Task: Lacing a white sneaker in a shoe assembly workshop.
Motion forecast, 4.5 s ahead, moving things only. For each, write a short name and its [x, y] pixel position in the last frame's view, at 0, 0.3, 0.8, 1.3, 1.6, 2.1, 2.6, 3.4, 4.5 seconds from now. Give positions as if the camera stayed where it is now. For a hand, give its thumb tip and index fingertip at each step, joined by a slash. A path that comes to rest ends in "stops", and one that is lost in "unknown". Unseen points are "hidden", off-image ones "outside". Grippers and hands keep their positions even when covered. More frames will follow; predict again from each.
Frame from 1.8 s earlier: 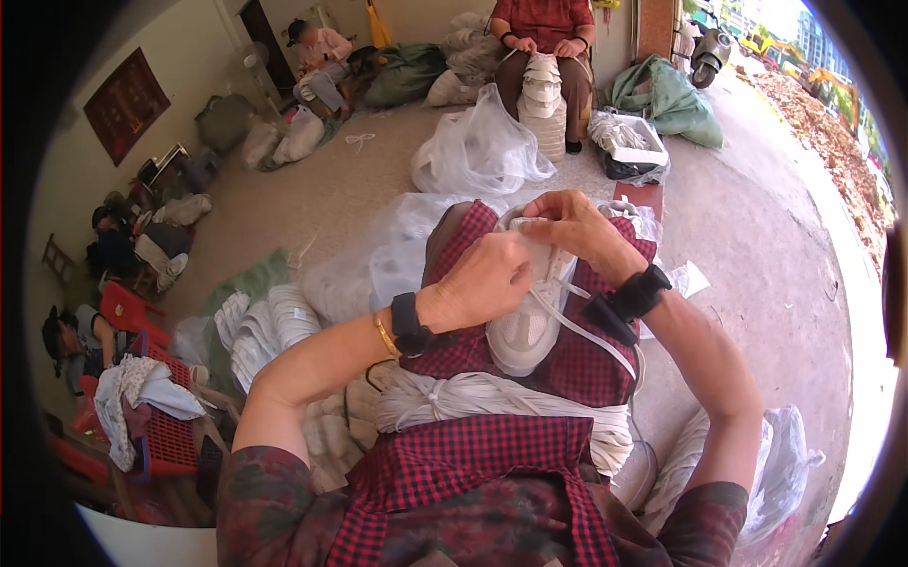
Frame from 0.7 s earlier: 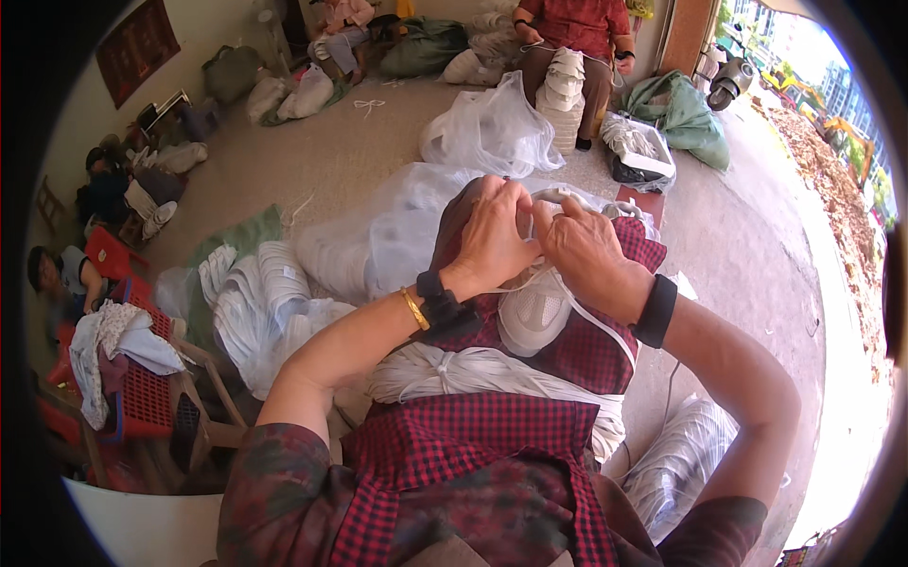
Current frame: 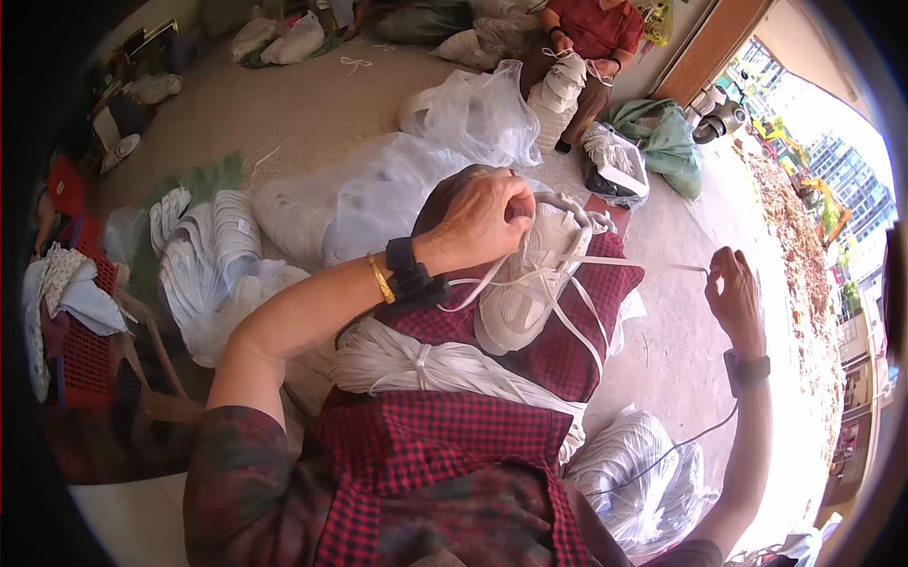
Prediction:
flat white shoelace: [556, 272] [552, 272] [545, 283] [548, 285] [545, 288] [544, 281] [541, 281] [550, 270] [547, 277]
left hand: [530, 227]/[527, 213] [539, 226]/[542, 214] [545, 247]/[553, 244] [546, 264]/[551, 259] [542, 255]/[543, 255] [552, 250]/[553, 254] [553, 263]/[555, 264] [503, 148]/[492, 143] [535, 266]/[541, 264]
right hand: [703, 273]/[703, 263] [637, 278]/[640, 267] [571, 282]/[573, 276] [572, 277]/[588, 251] [567, 280]/[576, 243] [562, 281]/[577, 261] [566, 291]/[582, 276] [558, 209]/[555, 187] [569, 276]/[570, 270]

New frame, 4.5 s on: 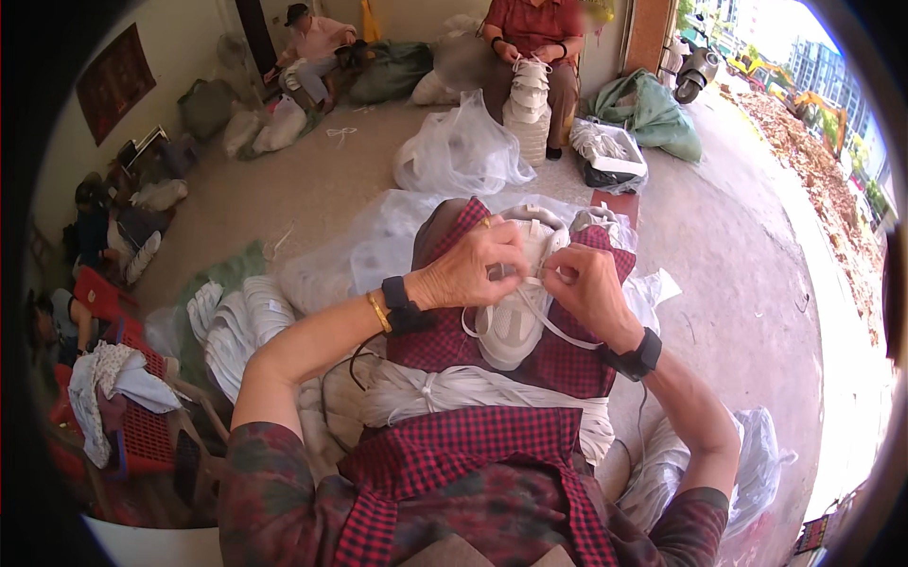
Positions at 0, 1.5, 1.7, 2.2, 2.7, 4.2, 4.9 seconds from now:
left hand: [514, 278]/[517, 274] [512, 263]/[511, 256] [511, 266]/[508, 261] [511, 267]/[509, 261] [519, 262]/[514, 259] [453, 296]/[476, 271] [491, 289]/[490, 252]
right hand: [551, 277]/[551, 272] [542, 263]/[536, 252] [555, 278]/[553, 268] [552, 275]/[552, 272] [548, 267]/[551, 267] [679, 209]/[677, 205] [680, 214]/[688, 211]

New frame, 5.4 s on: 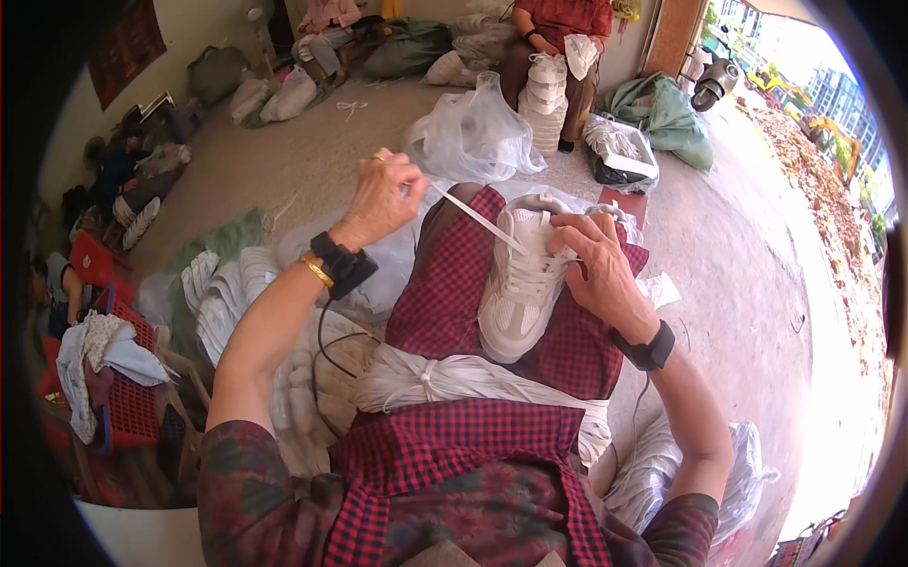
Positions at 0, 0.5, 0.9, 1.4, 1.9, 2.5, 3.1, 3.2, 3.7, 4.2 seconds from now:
flat white shoelace: [525, 258] [532, 260] [531, 260] [549, 267] [537, 276] [529, 268] stops
left hand: [425, 180]/[414, 184] [458, 228]/[474, 201] [457, 239]/[460, 234] [212, 167]/[218, 154] [151, 199]/[151, 182] [509, 244]/[514, 236] [500, 255]/[503, 248] [501, 256]/[503, 248] [499, 252]/[500, 249] [508, 246]/[512, 240]
right hand: [584, 268]/[557, 246] [582, 275]/[580, 250] [611, 279]/[610, 270] [806, 282]/[809, 281] [823, 292]/[824, 284] [568, 274]/[570, 267] [568, 269]/[576, 261] [570, 270]/[578, 260] [570, 265]/[577, 240] [570, 261]/[576, 232]

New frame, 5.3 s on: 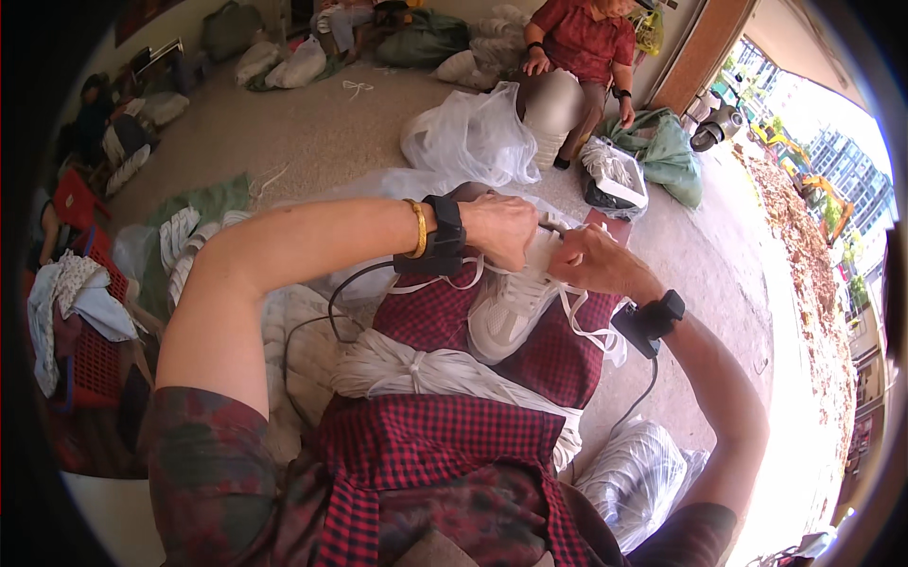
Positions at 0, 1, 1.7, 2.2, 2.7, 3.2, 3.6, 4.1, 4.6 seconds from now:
left hand: [502, 252]/[502, 244] [503, 153]/[507, 172] [509, 185]/[511, 207] [509, 189]/[513, 210] [526, 192]/[525, 209] stops
right hand: [561, 276]/[557, 278] [673, 515]/[633, 488] outside outside [785, 516]/[817, 525] unknown

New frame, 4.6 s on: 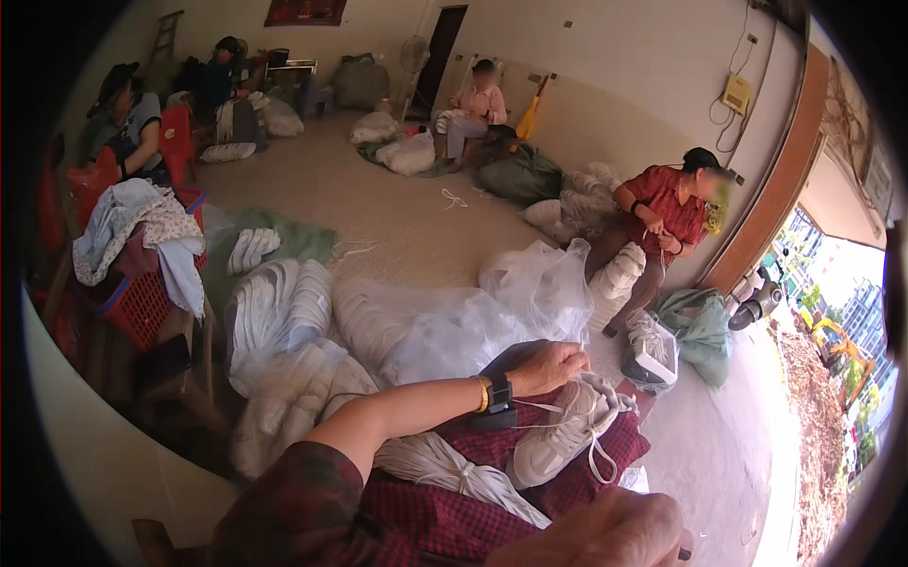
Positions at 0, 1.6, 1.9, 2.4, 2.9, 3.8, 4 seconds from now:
left hand: [585, 357]/[581, 367] [648, 364]/[646, 377] [565, 282]/[573, 293] [533, 370]/[531, 355] [568, 396]/[565, 390] [551, 350]/[544, 354] [546, 346]/[538, 349]
right hand: outside/[532, 560] [597, 391]/[592, 388] [684, 383]/[671, 400] [633, 448]/[634, 439] [596, 442]/[595, 438] [614, 437]/[608, 413] [619, 428]/[621, 407]

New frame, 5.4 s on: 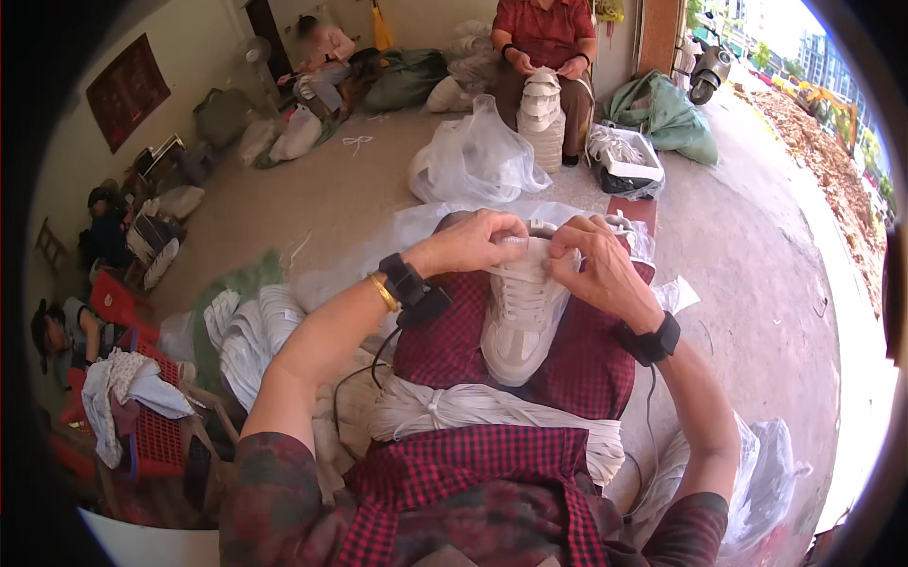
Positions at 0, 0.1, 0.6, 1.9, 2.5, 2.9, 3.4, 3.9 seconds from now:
flat white shoelace: [526, 285] [526, 280] [529, 281] [522, 287] [512, 286] [492, 259] [498, 240] [509, 284]
left hand: [523, 253]/[520, 245] [517, 248]/[513, 245] [500, 252]/[496, 230] [247, 188]/[249, 176] [220, 151]/[221, 137] outside [279, 17]/[285, 13] [246, 138]/[247, 134]
right hand: [555, 261]/[558, 249] [559, 261]/[571, 254] [574, 280]/[573, 239] [812, 242]/[811, 239] [815, 209]/[810, 192] [543, 299]/[521, 282] [523, 285]/[507, 265] [700, 277]/[696, 261]

